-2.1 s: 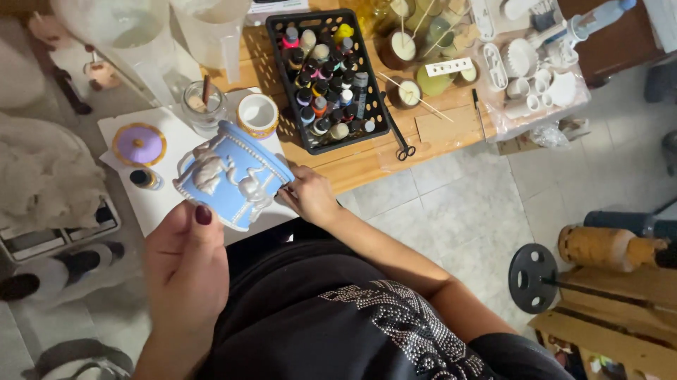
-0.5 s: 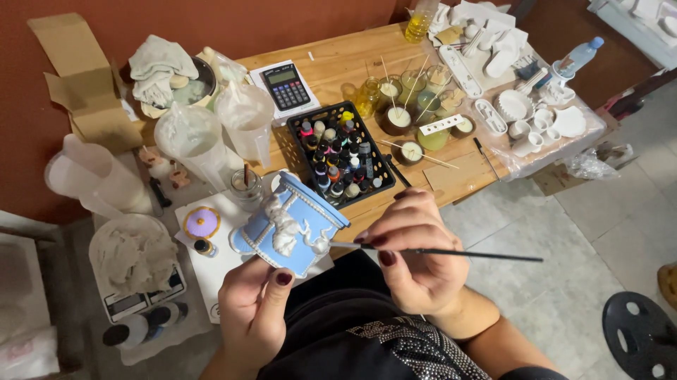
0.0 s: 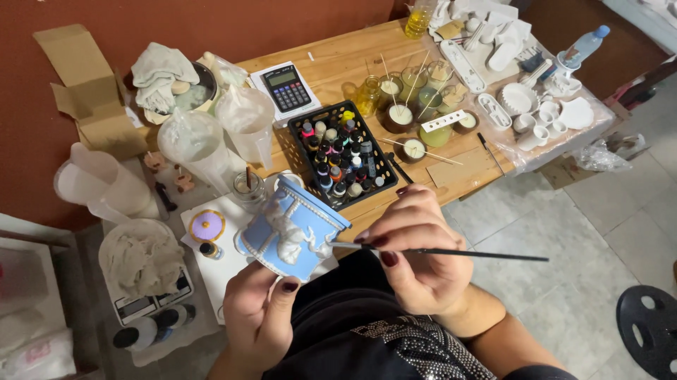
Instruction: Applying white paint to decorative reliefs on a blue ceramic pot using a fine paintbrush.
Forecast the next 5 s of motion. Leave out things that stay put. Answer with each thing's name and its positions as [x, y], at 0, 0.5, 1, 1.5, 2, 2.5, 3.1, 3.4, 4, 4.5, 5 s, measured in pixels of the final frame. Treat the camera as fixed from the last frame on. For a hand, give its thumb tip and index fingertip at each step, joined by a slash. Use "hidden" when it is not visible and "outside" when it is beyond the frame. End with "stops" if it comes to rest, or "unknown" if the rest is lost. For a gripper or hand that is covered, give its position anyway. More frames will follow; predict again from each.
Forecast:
blue ceramic pot with white reliefs: [293, 230] [283, 242] [284, 248] [285, 250] [285, 250] [283, 250] [276, 237] [272, 239] [272, 236] [238, 238] [243, 252]
fine black paintbrush: [438, 251] [451, 263] [452, 270] [453, 283] [455, 282] [449, 290] [405, 310] [400, 310] [400, 306] [351, 214] [310, 243]
left hand: [290, 277]/[300, 258] [308, 289]/[310, 286] [310, 294]/[310, 288] [311, 296]/[309, 288] [308, 295]/[306, 287] [310, 296]/[308, 288] [302, 286]/[300, 278] [300, 282]/[298, 276] [297, 285]/[293, 277] [221, 274]/[222, 256] [219, 279]/[226, 262]
right hand: [386, 254]/[383, 246] [399, 260]/[402, 252] [393, 268]/[397, 262] [395, 273]/[395, 267] [395, 273]/[395, 267] [388, 279]/[392, 273] [369, 286]/[380, 285] [364, 283]/[372, 282] [362, 281]/[368, 280] [350, 223]/[350, 217] [301, 246]/[300, 243]

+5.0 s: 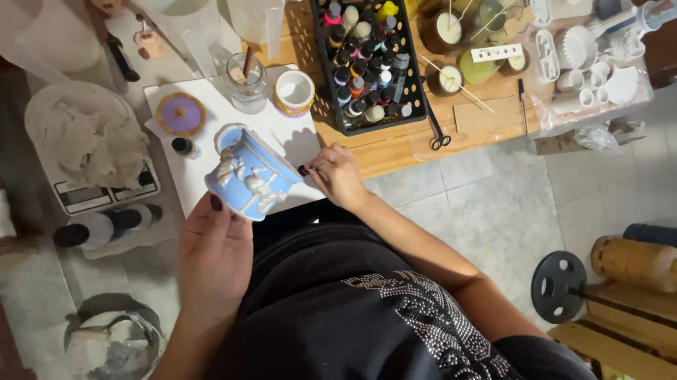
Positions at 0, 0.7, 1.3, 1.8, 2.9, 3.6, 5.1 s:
blue ceramic pot with white reliefs: [252, 175] [265, 173] [309, 166] [324, 188] [324, 199] [321, 196] hidden
fine black paintbrush: [320, 172] [336, 145] [609, 279] [616, 320] [586, 335] [585, 331] [586, 350]
left hand: [218, 203]/[229, 184] [242, 209]/[251, 190] [298, 235]/[300, 218] [341, 270]/[334, 261] [344, 270]/[336, 251] [340, 269]/[332, 251] unknown
right hand: [309, 173]/[309, 169] [315, 165]/[317, 161] [561, 269]/[573, 254] [527, 281]/[570, 287] [496, 288]/[536, 296] [499, 289]/[529, 294] [499, 297]/[527, 302]

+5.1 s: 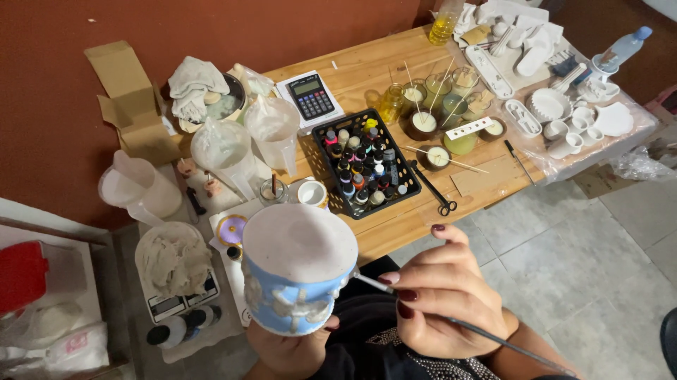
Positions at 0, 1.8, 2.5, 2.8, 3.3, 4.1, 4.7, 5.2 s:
blue ceramic pot with white reliefs: hidden [295, 274] [294, 266] [293, 271] [290, 275] [288, 266] [312, 242] [315, 240]
fine black paintbrush: [463, 325] [454, 328] [432, 326] [428, 326] [427, 326] [451, 313] [440, 312] [445, 323]
right hand: [401, 299]/[407, 294] [400, 295]/[411, 295] [382, 294]/[391, 293] [379, 297]/[388, 292] [378, 295]/[387, 292] [398, 285]/[402, 284] [391, 294]/[400, 289] [388, 305]/[401, 298]

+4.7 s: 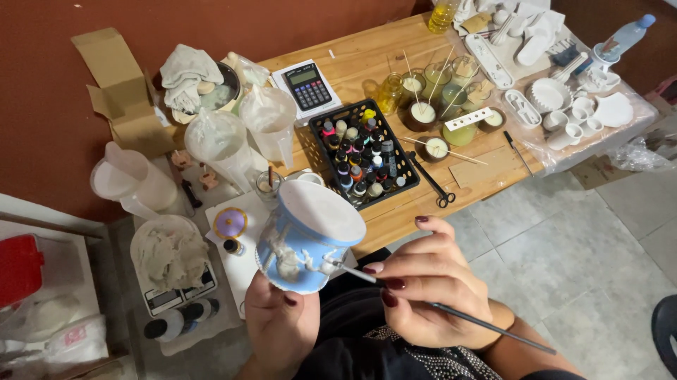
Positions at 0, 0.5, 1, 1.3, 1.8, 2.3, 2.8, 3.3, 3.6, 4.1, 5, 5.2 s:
blue ceramic pot with white reliefs: [310, 235] [313, 234] [313, 239] [312, 239] [309, 237] [305, 228] [322, 266] [298, 258] [293, 262] stops
fine black paintbrush: [441, 306] [446, 317] [444, 321] [445, 319] [465, 308] [365, 226] [363, 243] [471, 271] [450, 309] [443, 291] [422, 299] [427, 275]
left hand: [295, 297]/[290, 249] [295, 298]/[294, 251] [292, 308]/[289, 255] [294, 305]/[289, 254] [294, 306]/[289, 254] [294, 285]/[295, 241] [325, 304]/[296, 247] [307, 290]/[304, 284] [304, 299]/[304, 299] [307, 303]/[305, 315] [303, 305]/[304, 312] [299, 301]/[296, 300]
right hand: [391, 289]/[400, 283] [388, 300]/[402, 292] [387, 304]/[404, 296] [387, 301]/[404, 294] [403, 293]/[415, 288] [321, 272]/[339, 204] [355, 291]/[330, 240] [425, 278]/[436, 262] [392, 299]/[403, 282] [386, 293]/[390, 272] [380, 297]/[389, 280] [397, 282]/[400, 271]

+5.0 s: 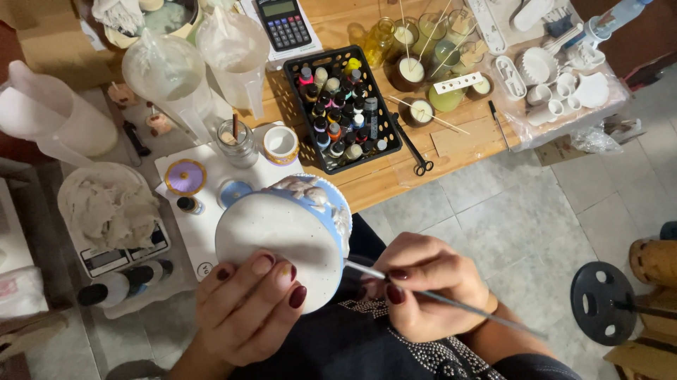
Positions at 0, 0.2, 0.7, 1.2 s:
blue ceramic pot with white reliefs: [284, 243] [286, 241] [249, 219] [261, 212]
fine black paintbrush: [444, 299] [448, 270] [333, 196] hidden
left hand: [294, 287]/[299, 298] [289, 282]/[290, 284] [272, 256]/[206, 217] [280, 244]/[221, 204]
right hand: [392, 290]/[409, 275] [412, 274]/[417, 262] [323, 206]/[321, 199] [305, 223]/[303, 213]

